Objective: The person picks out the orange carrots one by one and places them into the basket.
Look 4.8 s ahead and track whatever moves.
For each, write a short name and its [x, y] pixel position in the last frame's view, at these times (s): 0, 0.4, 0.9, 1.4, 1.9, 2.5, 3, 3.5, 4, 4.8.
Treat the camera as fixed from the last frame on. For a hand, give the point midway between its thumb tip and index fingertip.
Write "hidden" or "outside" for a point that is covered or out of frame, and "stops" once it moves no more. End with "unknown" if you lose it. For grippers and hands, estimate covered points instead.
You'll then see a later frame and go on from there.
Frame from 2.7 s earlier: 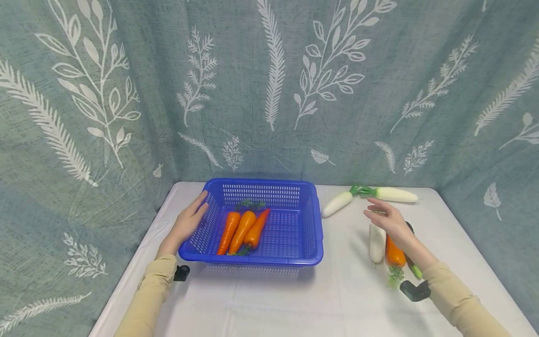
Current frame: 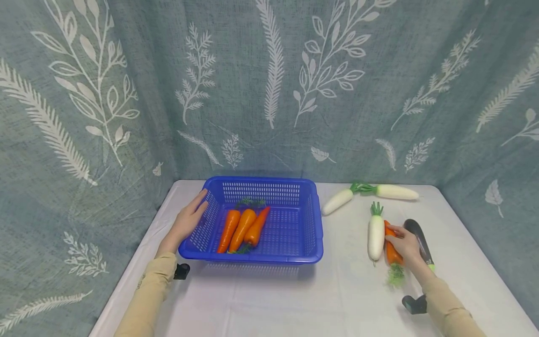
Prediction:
orange carrot with green leaves: [392, 246] [392, 246] [392, 246] [392, 246] [394, 244] [396, 239] [398, 233] [393, 229] [388, 228] [375, 225]
right hand: [374, 230] [374, 231] [374, 231] [375, 231] [377, 229] [380, 224] [383, 218] [379, 214] [373, 212] [361, 209]

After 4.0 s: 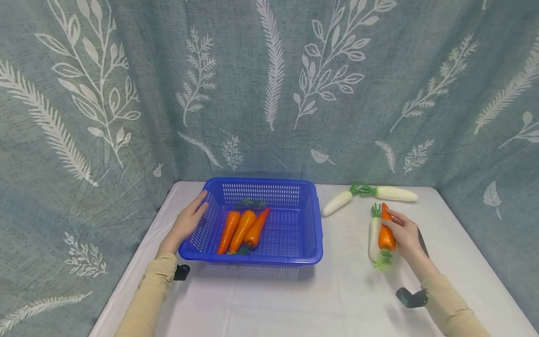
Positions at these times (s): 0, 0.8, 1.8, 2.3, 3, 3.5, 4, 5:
orange carrot with green leaves: [387, 229] [375, 226] [363, 223] [356, 221] [341, 217] [330, 214] [318, 212] [294, 213]
right hand: [372, 214] [360, 210] [349, 207] [342, 204] [328, 200] [316, 197] [305, 196] [283, 196]

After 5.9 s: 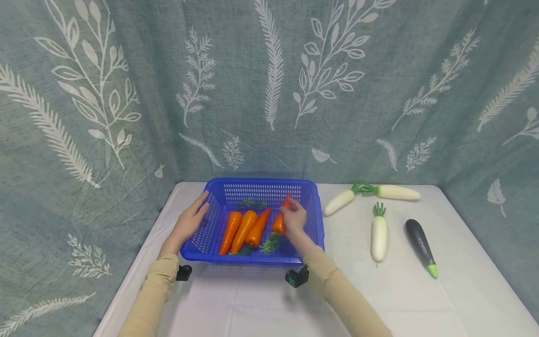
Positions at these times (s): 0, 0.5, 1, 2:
orange carrot with green leaves: [282, 218] [281, 222] [278, 229] [274, 233]
right hand: [273, 202] [271, 206] [268, 213] [266, 221]

